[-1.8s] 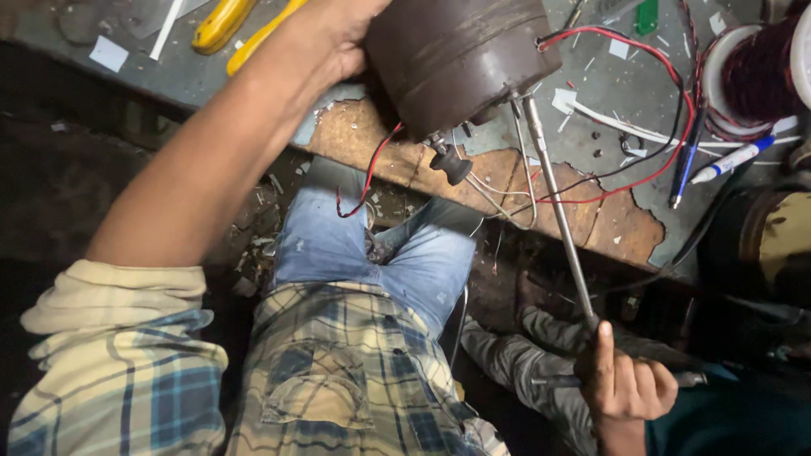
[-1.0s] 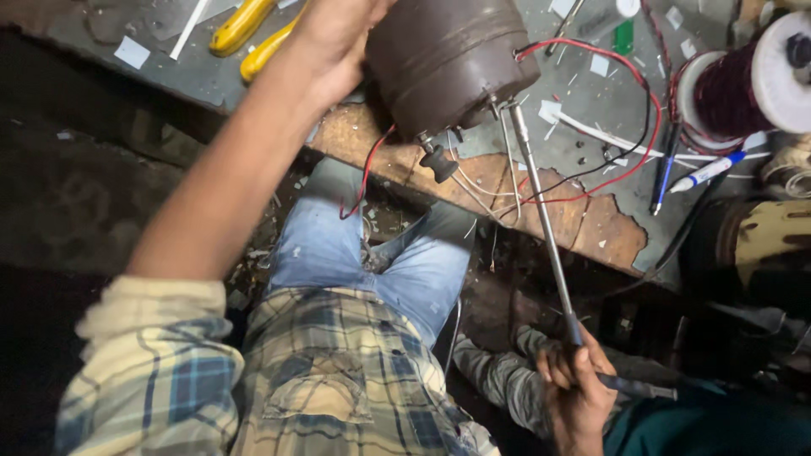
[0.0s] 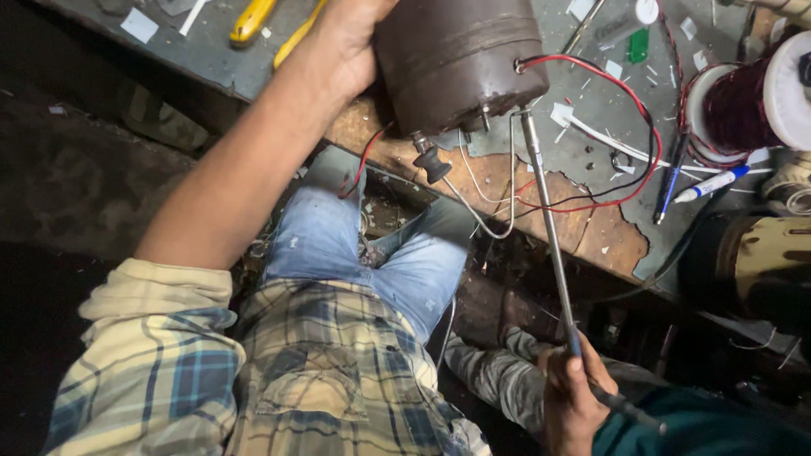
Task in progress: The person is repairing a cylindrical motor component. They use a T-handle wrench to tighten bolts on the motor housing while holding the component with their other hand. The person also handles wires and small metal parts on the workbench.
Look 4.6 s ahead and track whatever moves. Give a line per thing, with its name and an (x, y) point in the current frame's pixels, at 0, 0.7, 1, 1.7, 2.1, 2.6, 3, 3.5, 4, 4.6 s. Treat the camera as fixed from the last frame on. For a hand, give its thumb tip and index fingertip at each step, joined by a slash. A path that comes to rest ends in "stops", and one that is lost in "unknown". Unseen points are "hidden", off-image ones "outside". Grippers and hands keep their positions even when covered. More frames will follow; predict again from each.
left hand: (482, 9)/(480, 19) outside/(438, 5) outside outside (495, 24)/(475, 34) (493, 28)/(469, 40) (495, 28)/(468, 39) (491, 18)/(463, 30) unknown
right hand: (576, 357)/(568, 327) (572, 362)/(580, 331) (590, 352)/(573, 337) (587, 351)/(593, 324) (585, 342)/(598, 319) (584, 346)/(600, 326) (580, 336)/(598, 322) (592, 358)/(578, 322) (582, 341)/(597, 322) (578, 338)/(598, 310)

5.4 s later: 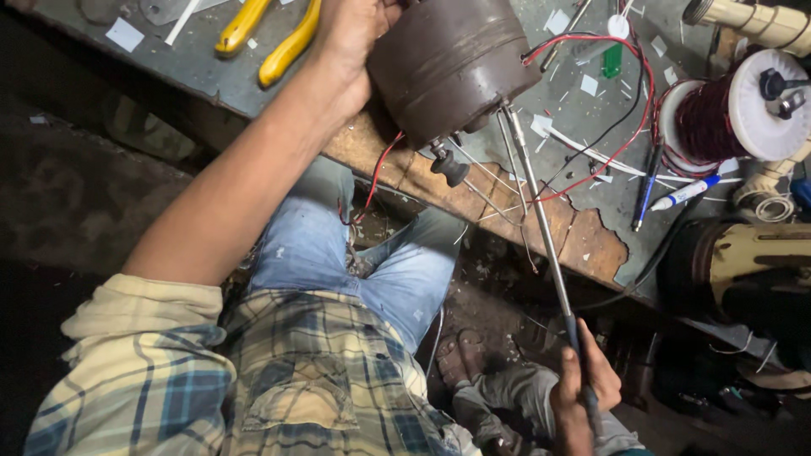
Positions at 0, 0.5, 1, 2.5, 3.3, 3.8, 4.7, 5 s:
brown cylindrical motor: (452, 67) (450, 73) hidden (452, 78) (465, 58) (471, 53) (453, 69) (456, 61)
T-handle socket wrench: (551, 253) (556, 257) (555, 256) (552, 258) (600, 304) (562, 274) (568, 291) (540, 277)
right hand: (570, 344)/(588, 323) (579, 338)/(596, 318) (589, 357)/(586, 326) (583, 353)/(581, 323) (595, 392)/(605, 373) (610, 387)/(621, 370) (593, 392)/(608, 385) (595, 384)/(600, 371)

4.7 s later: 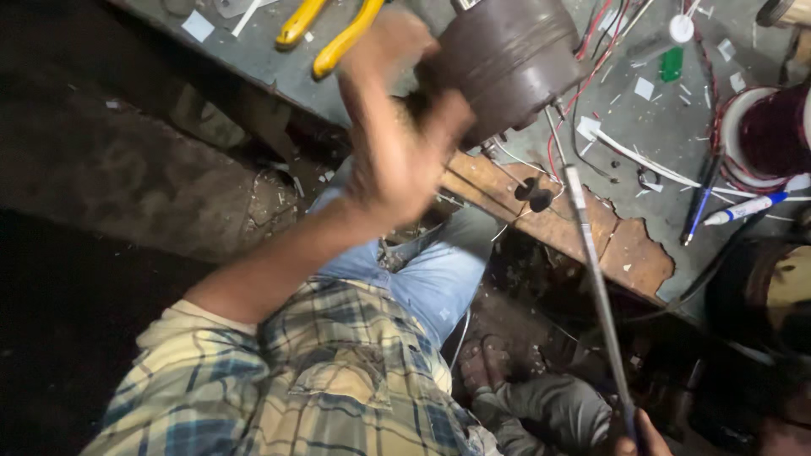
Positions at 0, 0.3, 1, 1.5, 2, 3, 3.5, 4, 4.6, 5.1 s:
brown cylindrical motor: (502, 66) (504, 60) (511, 60) (515, 63) (518, 65) hidden hidden (486, 74) (438, 45) (445, 33)
T-handle socket wrench: (603, 304) (574, 288) (570, 273) (565, 273) (556, 282) (592, 276) (591, 271) (582, 272) (544, 248) (559, 245)
left hand: (450, 101)/(426, 46) outside outside outside outside unknown
right hand: (623, 413)/(640, 407) (626, 404)/(633, 391) (616, 385)/(623, 375) (597, 364)/(613, 346) (590, 391)/(599, 365) (605, 371)/(625, 354) (608, 371)/(627, 359) (592, 369)/(612, 354) (574, 363)/(581, 327) (574, 343)/(581, 317)

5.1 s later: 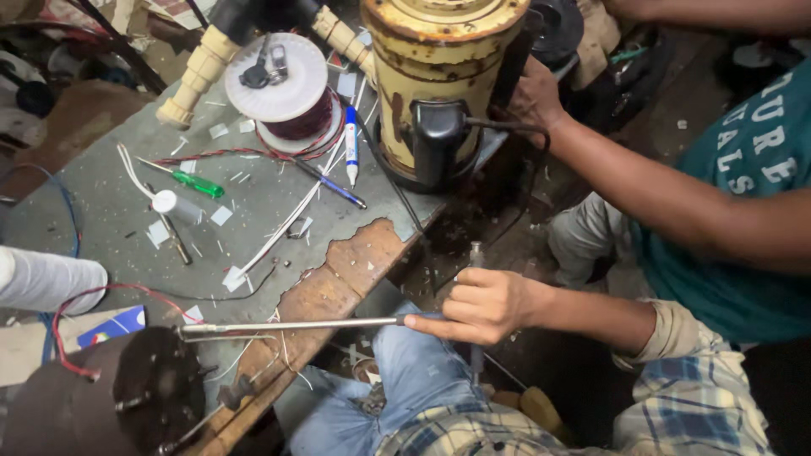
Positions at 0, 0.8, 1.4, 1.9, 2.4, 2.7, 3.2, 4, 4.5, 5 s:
brown cylindrical motor: (108, 403) (140, 380) (119, 380) (131, 378) (129, 372) (123, 386) (178, 336) (185, 334) (170, 351) (188, 337)
T-handle socket wrench: (336, 323) (384, 283) (371, 279) (377, 267) (386, 269) (410, 245) (324, 205) (278, 229) (278, 221) (278, 221)
left hand: (172, 338)/(26, 361) (219, 385)/(40, 451) (230, 357)/(4, 431) (207, 362)/(21, 430) (206, 352)/(16, 421) (153, 406)/(32, 432) (68, 379)/(82, 367) (54, 391)/(79, 370) (24, 423)/(60, 382) (56, 405)/(80, 368)
right hand: (441, 317)/(407, 319) (497, 271)/(473, 248) (482, 265)/(467, 247) (479, 253)/(469, 237) (484, 256)/(474, 234) (520, 239)/(510, 222) (414, 240)/(410, 205) (375, 241)/(368, 210) (320, 238)/(320, 229) (270, 299)/(259, 296)

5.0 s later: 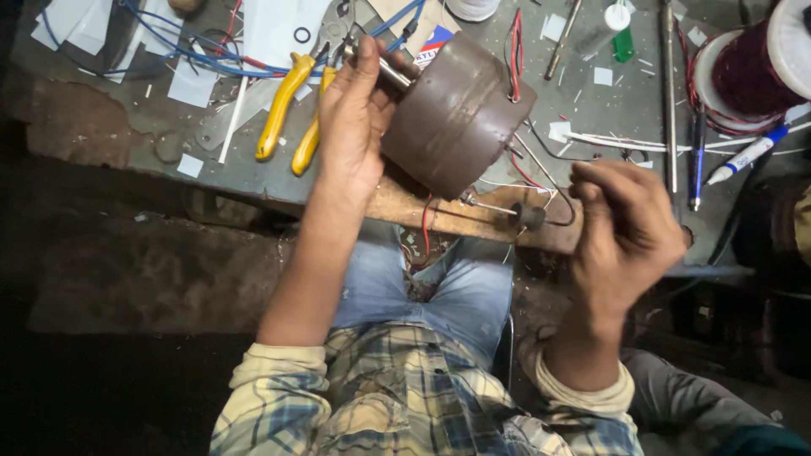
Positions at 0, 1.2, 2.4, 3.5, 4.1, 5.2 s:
brown cylindrical motor: (457, 117) (476, 123) (436, 131) (416, 127) (422, 128) (475, 124)
left hand: (361, 47)/(387, 42) (377, 53)/(402, 56) (353, 61)/(372, 64) (335, 61)/(354, 60) (339, 62)/(356, 62) (375, 63)/(401, 53)
right hand: (584, 181)/(588, 172) (547, 156)/(553, 145) (496, 161)/(511, 162) (481, 159)/(499, 161) (485, 156)/(497, 166) (539, 142)/(540, 158)

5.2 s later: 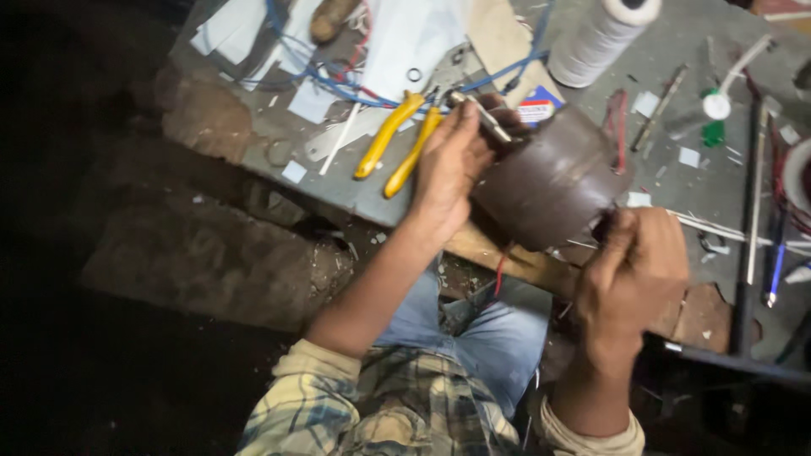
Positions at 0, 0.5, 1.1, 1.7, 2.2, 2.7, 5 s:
brown cylindrical motor: (553, 179) (563, 179) (542, 180) (529, 179) (528, 179) (524, 179) (548, 177)
small metal nut: hidden hidden hidden hidden (581, 215) (582, 216) (564, 217)
left hand: (469, 107)/(494, 102) (480, 107)/(509, 101) (460, 109)/(485, 107) (453, 108)/(473, 107) (450, 108)/(470, 106) (447, 108)/(466, 105) (545, 217)/(515, 120)
right hand: (623, 210)/(618, 224) (644, 218)/(632, 231) (612, 213)/(609, 222) (590, 217)/(600, 216) (580, 220)/(596, 215) (579, 219)/(590, 217) (749, 410)/(750, 411)

